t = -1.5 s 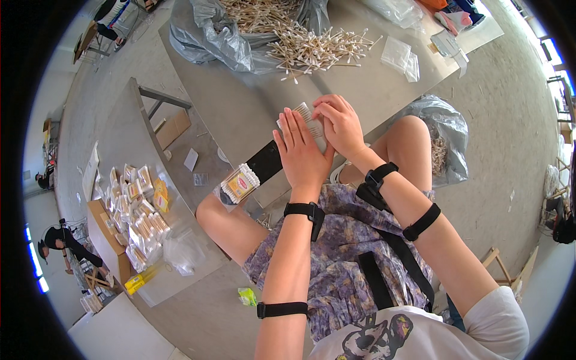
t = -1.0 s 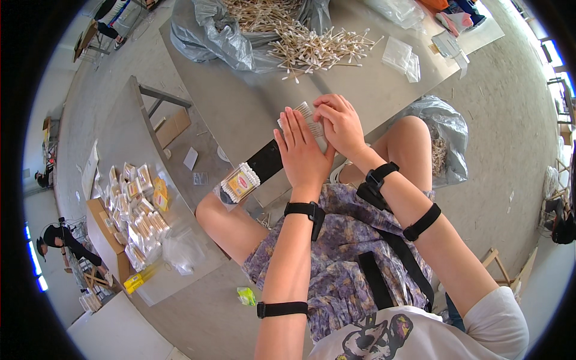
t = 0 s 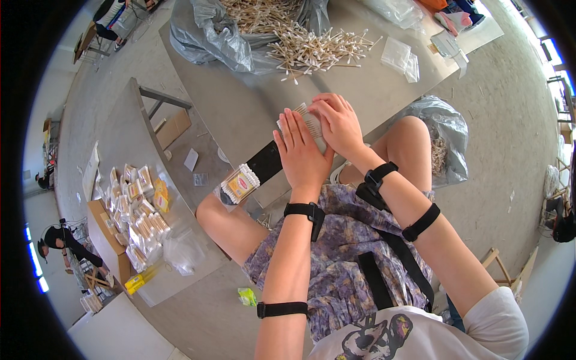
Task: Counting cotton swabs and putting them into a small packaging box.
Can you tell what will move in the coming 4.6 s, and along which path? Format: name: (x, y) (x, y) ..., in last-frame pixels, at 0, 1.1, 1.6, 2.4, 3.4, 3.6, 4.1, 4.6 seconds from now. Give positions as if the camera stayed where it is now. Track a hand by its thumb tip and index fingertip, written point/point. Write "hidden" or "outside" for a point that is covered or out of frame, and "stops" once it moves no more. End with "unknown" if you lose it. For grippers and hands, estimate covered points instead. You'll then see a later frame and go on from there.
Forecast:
row of cotton swabs: (308, 127) (307, 129) (306, 138) (285, 155) (267, 166) (259, 174) stops
small clear packet with yellow label: (239, 184) (239, 184) (239, 184) (239, 184) (252, 183) (253, 183) (247, 184) (257, 180)
right hand: (317, 113)/(314, 110) (312, 110)/(308, 107) (330, 88)/(330, 83) (278, 134)/(265, 112) (260, 149)/(247, 130) (254, 156)/(239, 136) (238, 163)/(224, 145) (287, 164)/(280, 158)

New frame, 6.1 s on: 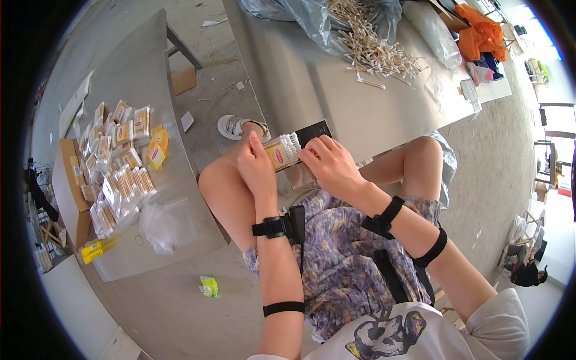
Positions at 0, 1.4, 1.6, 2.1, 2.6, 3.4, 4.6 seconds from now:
left hand: (253, 132)/(261, 147) (280, 162)/(273, 160) (281, 163)/(273, 160) (273, 163)/(269, 164) (276, 163)/(271, 163) (276, 163)/(272, 164) (229, 148)/(226, 148)
right hand: (310, 164)/(305, 157) (314, 161)/(308, 156) (311, 162)/(304, 157) (315, 161)/(307, 156) (316, 164)/(311, 158) (307, 163)/(306, 157) (316, 139)/(317, 127)

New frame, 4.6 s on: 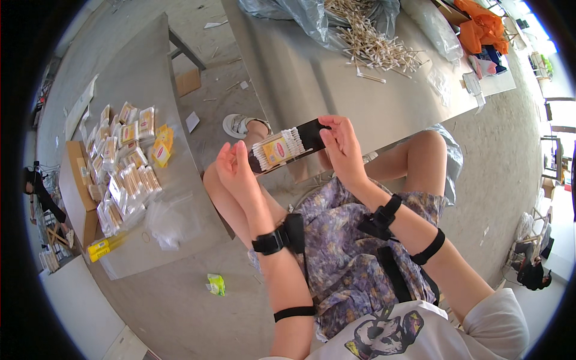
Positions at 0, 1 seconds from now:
left hand: (233, 144)/(231, 144) (252, 135)/(255, 147)
right hand: (319, 133)/(320, 122) (299, 126)/(296, 105)

